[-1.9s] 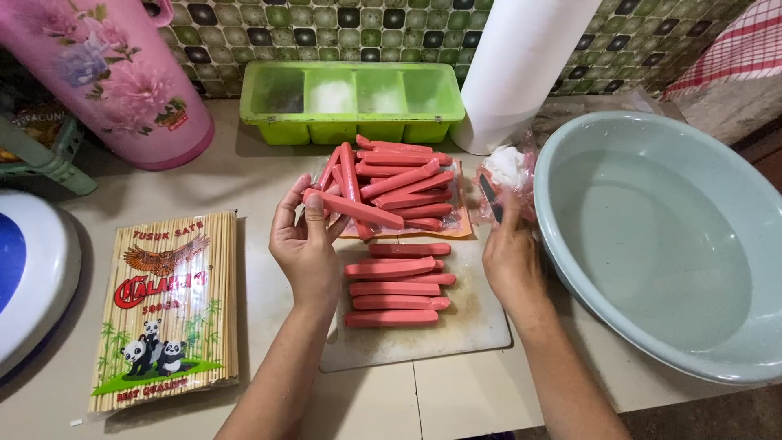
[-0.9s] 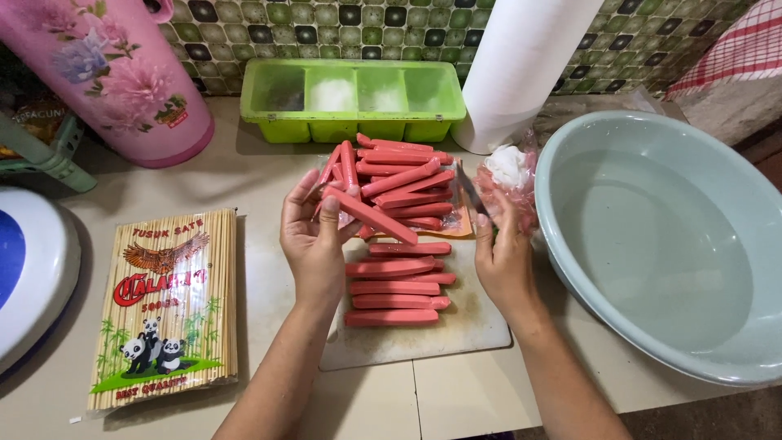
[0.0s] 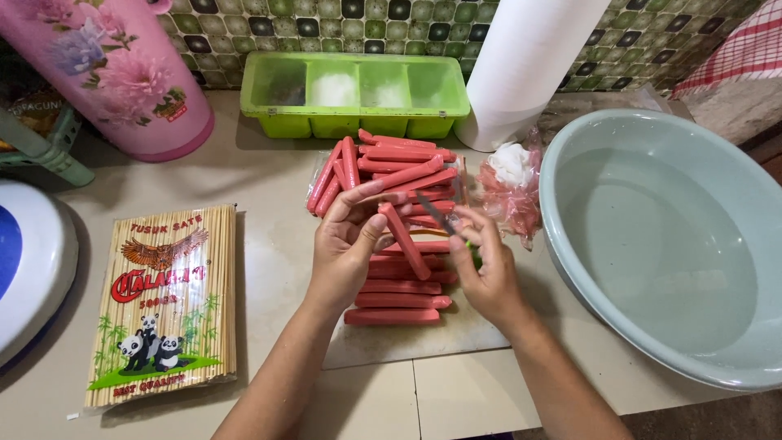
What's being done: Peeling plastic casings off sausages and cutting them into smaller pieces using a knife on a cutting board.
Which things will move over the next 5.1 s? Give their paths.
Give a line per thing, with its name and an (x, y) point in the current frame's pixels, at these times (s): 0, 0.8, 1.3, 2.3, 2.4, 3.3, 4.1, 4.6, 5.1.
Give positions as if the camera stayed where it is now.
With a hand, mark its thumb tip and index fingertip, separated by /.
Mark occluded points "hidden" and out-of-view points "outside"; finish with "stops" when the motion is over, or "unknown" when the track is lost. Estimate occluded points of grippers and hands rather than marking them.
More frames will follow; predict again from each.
green-handled knife: (450, 229) (448, 262) (440, 249) (460, 242) (462, 237) (509, 222) (511, 182) (501, 215) (497, 221)
pink sausage: (404, 242) (423, 251) (408, 253) (406, 227) (400, 222) (346, 201) (395, 220) (398, 228) (408, 240)
clear plastic sausage casing: hidden hidden hidden (431, 227) (435, 226) (450, 200) (498, 194) (515, 203) hidden
left hand: (382, 215)/(380, 183) (423, 248)/(412, 194) (419, 244)/(411, 202) (396, 229)/(399, 205) (385, 222)/(390, 200) (301, 190)/(306, 183) (369, 201)/(362, 193) (373, 206)/(371, 189) (391, 217)/(380, 215)
right hand: (451, 244)/(454, 210) (453, 273)/(440, 235) (451, 259)/(434, 233) (469, 242)/(454, 221) (471, 236)/(457, 216) (516, 213)/(515, 194) (515, 211)/(515, 176) (500, 232)/(530, 197) (495, 222)/(520, 204)

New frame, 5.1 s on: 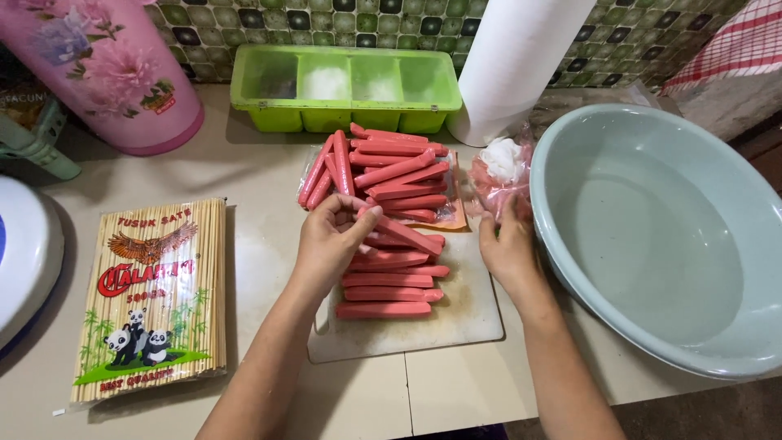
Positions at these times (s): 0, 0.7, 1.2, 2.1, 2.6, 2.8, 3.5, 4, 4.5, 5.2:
green-handled knife: (489, 215) (489, 206) (487, 205) (451, 207) (435, 229) (435, 228) (433, 225) (439, 225) (435, 227) (426, 228)
pink sausage: (343, 165) (343, 165) (343, 165) (343, 191) (374, 199) (376, 202) (380, 208) (384, 204) (374, 203) (376, 208)
left hand: (382, 209)/(371, 208) (371, 242)/(373, 232) (363, 233)/(372, 232) (333, 193)/(329, 165) (373, 210)/(382, 188) (376, 212)/(384, 187) (394, 217)/(392, 201) (384, 215)/(387, 193) (378, 212)/(382, 190) (387, 218)/(389, 198)
right hand: (486, 216)/(511, 199) (486, 209)/(508, 181) (483, 212)/(504, 189) (464, 220)/(459, 194) (447, 240)/(436, 209) (446, 242)/(435, 206) (447, 237)/(434, 203) (453, 238)/(439, 208) (449, 238)/(432, 211) (442, 240)/(429, 208)

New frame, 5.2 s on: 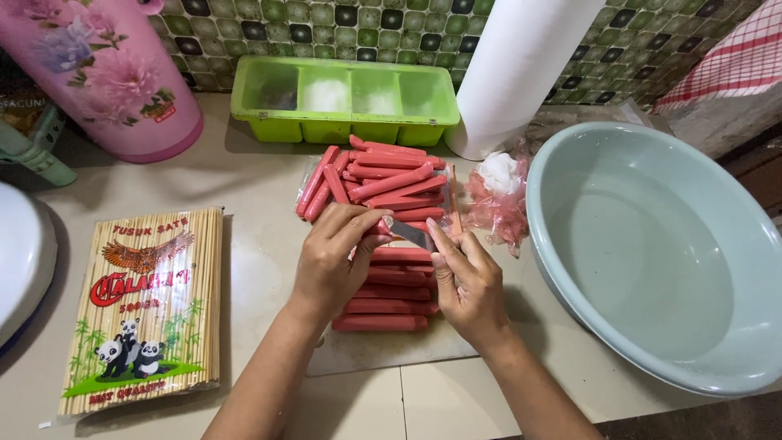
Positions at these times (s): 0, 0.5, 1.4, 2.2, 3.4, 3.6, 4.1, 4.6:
green-handled knife: (425, 242) (421, 244) (430, 252) (432, 247) (422, 255) (423, 255) (432, 256) (437, 258)
pink sausage: (380, 226) (382, 229) (406, 248) stops
left hand: (387, 232)/(389, 212) (390, 234)/(388, 216) (403, 247)/(410, 230) (404, 248)/(408, 236) (402, 252)/(400, 240) (402, 253)/(397, 245) (410, 262)/(406, 245) (417, 265)/(414, 242)
right hand: (441, 255)/(429, 222) (434, 259)/(425, 223) (438, 258)/(415, 230) (442, 253)/(428, 241) (431, 259)/(412, 236) (431, 257)/(416, 235) (441, 258)/(426, 241) (442, 261)/(427, 243)

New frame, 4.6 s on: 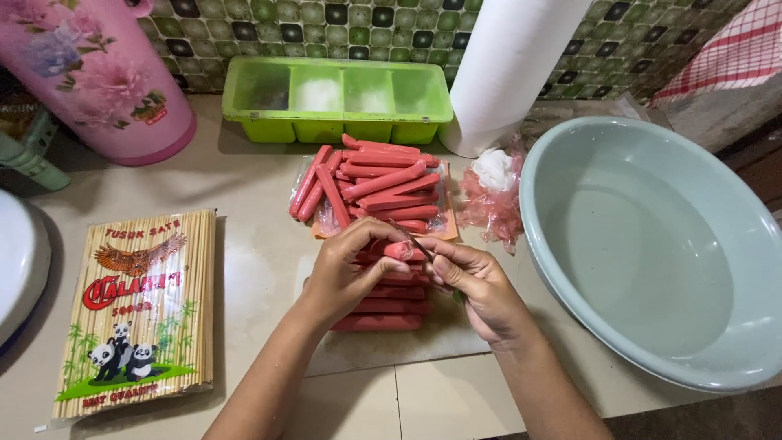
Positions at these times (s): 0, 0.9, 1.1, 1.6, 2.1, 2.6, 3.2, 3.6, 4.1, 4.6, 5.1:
green-handled knife: (430, 257) (429, 247) (434, 244) (444, 237) (463, 230) (466, 227) (477, 223) (467, 221) (458, 217) (422, 259) (420, 257)
pink sausage: (398, 251) (384, 242) (372, 239) (353, 225) (348, 219) (366, 224) (341, 210) (314, 204) (346, 215) (396, 245) (396, 244)
clear plastic sausage casing: hidden hidden hidden (404, 226) (411, 216) (420, 221) (422, 213) (413, 213) (419, 229) hidden hidden
left hand: (409, 264)/(405, 241) (390, 239)/(397, 222) (384, 236)/(389, 218) (364, 225)/(369, 204) (359, 219)/(363, 195) (368, 223)/(377, 200) (336, 206)/(348, 201) (276, 191)/(280, 170) (329, 202)/(331, 187) (400, 248)/(406, 228) (400, 249)/(403, 231)
right hand: (435, 260)/(420, 242) (437, 251)/(424, 230) (441, 248)/(427, 226) (453, 239)/(440, 215) (471, 230)/(460, 209) (473, 227)/(463, 202) (484, 225)/(475, 199) (471, 227)/(469, 203) (466, 228)/(463, 197) (433, 263)/(416, 227) (423, 263)/(411, 231)

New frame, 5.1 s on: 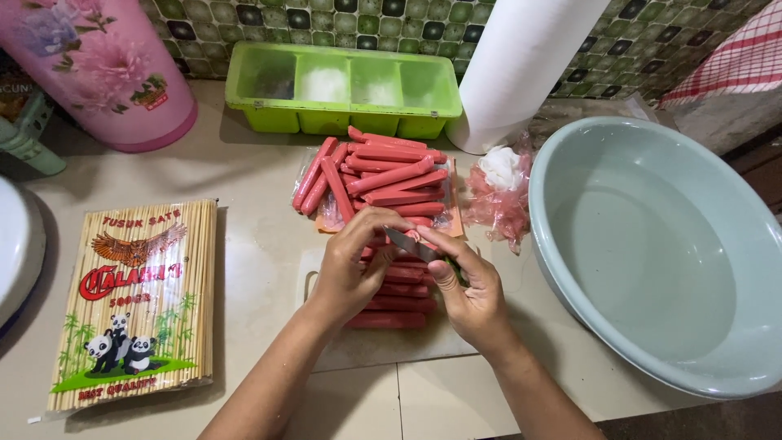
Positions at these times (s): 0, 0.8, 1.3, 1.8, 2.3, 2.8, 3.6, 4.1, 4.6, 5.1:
green-handled knife: (429, 254) (434, 248) (438, 245) (431, 251) (431, 246) (438, 241) (471, 227) (477, 224) (447, 265) (495, 237)
pink sausage: (403, 241) (407, 248) (403, 247) (405, 248) (402, 247) (394, 234) (340, 195) (312, 184) (380, 221) (405, 227)
clear plastic sausage casing: hidden hidden hidden hidden hidden hidden (424, 207) (420, 197) (438, 252) (463, 231)
left hand: (407, 245)/(412, 227) (409, 247)/(422, 238) (404, 245)/(421, 223) (408, 251)/(414, 232) (410, 251)/(415, 233) (401, 240)/(412, 223) (301, 188)/(275, 168) (259, 178)/(234, 170) (332, 197)/(318, 176) (380, 239)/(384, 217)
right hand: (432, 261)/(420, 228) (448, 250)/(428, 232) (449, 245)/(429, 226) (440, 250)/(421, 231) (441, 247)/(423, 228) (448, 241)/(430, 221) (480, 222)/(468, 204) (487, 217)/(478, 199) (418, 275)/(435, 215) (452, 233)/(460, 213)

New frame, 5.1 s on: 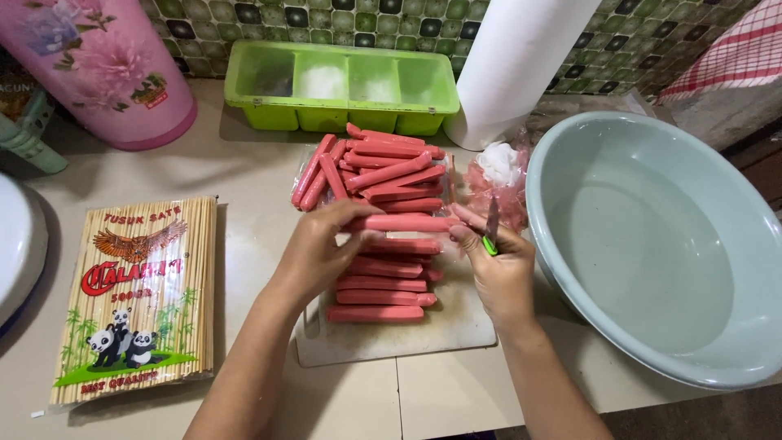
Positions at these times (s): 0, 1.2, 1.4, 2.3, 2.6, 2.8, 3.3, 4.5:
green-handled knife: (491, 230) (468, 228) (469, 223) (459, 230) (458, 223) (455, 223) (457, 211) (449, 242)
pink sausage: (403, 222) (398, 254) stops
pink sausage: (334, 180) (334, 180) (334, 180) (334, 180) (345, 192) (338, 187) (339, 188) (381, 199)
clear plastic sausage casing: (459, 225) (498, 203) (499, 198) hidden hidden hidden hidden hidden
left hand: (377, 234)/(382, 211) (390, 269)/(390, 244) (391, 268)/(390, 243) (342, 213)/(347, 195) (346, 214)/(353, 199) (360, 219)/(360, 201) (345, 211)/(317, 160) (356, 202)/(335, 175)
right hand: (449, 226)/(457, 206) (475, 236)/(465, 228) (477, 231)/(471, 206) (462, 239)/(467, 198) (450, 233)/(467, 200) (443, 233)/(463, 198) (462, 225)/(461, 188) (442, 247)/(436, 207)

